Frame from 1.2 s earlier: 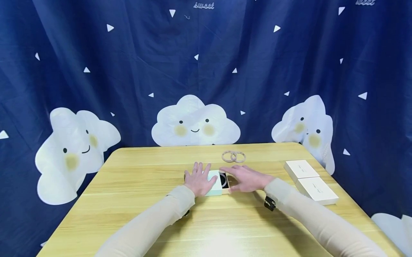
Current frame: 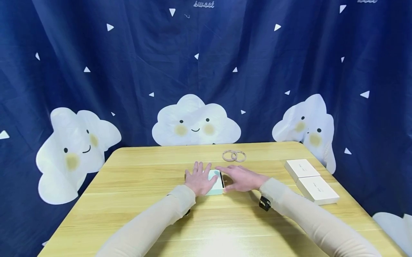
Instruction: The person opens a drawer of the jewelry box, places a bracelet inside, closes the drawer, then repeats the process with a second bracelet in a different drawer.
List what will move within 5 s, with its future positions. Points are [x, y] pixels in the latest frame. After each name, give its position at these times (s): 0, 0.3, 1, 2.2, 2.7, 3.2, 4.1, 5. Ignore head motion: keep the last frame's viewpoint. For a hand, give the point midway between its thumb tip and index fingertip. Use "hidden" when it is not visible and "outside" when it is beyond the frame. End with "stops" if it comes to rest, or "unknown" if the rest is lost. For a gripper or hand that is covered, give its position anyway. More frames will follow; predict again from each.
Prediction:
mint green jewelry box: [211, 182] [211, 182] [211, 182] [210, 182] [210, 183] [210, 183] [210, 183] [197, 180]
right hand: [218, 181] [217, 180] [217, 180] [218, 180] [217, 180] [214, 182] [212, 182] [198, 178]

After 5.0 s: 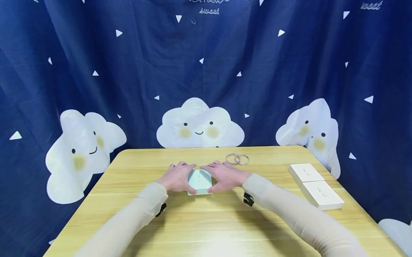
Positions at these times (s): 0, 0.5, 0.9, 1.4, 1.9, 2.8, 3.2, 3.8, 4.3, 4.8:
mint green jewelry box: [200, 182] [187, 182] [178, 182] [170, 183] [166, 183] [163, 184] stops
left hand: [196, 179] [183, 179] [174, 180] [166, 181] [161, 181] [157, 182] stops
right hand: [202, 180] [189, 180] [180, 181] [172, 182] [167, 183] [164, 184] stops

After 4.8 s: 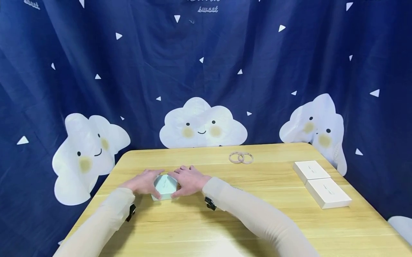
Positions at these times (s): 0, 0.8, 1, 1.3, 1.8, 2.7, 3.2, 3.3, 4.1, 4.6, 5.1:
left hand: [162, 184] [165, 170] stops
right hand: [167, 187] [180, 184] [186, 183] [194, 182] [205, 180] [238, 183] [259, 184] [263, 185] [293, 189] [309, 195] [313, 197]

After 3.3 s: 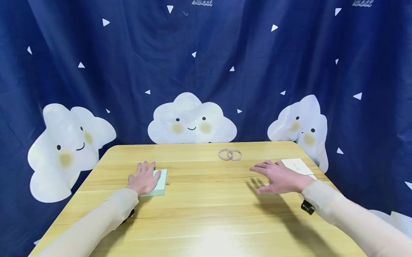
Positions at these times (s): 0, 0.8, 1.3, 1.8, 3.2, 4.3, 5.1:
white jewelry box: [312, 186] [312, 186] [312, 186] [312, 186] [311, 188] [309, 187] [299, 183]
right hand: [252, 181] [280, 186] [295, 192] [298, 193] [303, 189] [300, 187] [291, 184]

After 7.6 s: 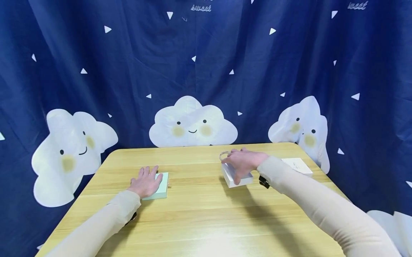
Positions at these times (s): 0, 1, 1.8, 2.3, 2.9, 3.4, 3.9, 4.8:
white jewelry box: [237, 174] [219, 178] [212, 177] stops
right hand: [227, 175] [209, 179] [202, 178] [200, 180] [199, 179] [199, 181] [203, 179] [211, 175]

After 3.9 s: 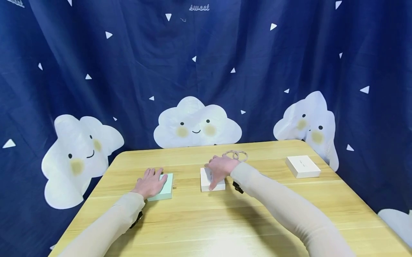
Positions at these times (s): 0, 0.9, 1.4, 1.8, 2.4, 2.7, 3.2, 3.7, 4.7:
left hand: [162, 172] [172, 167] [185, 167] [197, 166] [209, 167] stops
right hand: [206, 179] [214, 176] [220, 174] [225, 176] [227, 178] [228, 178] [229, 178] [229, 178] [225, 180]

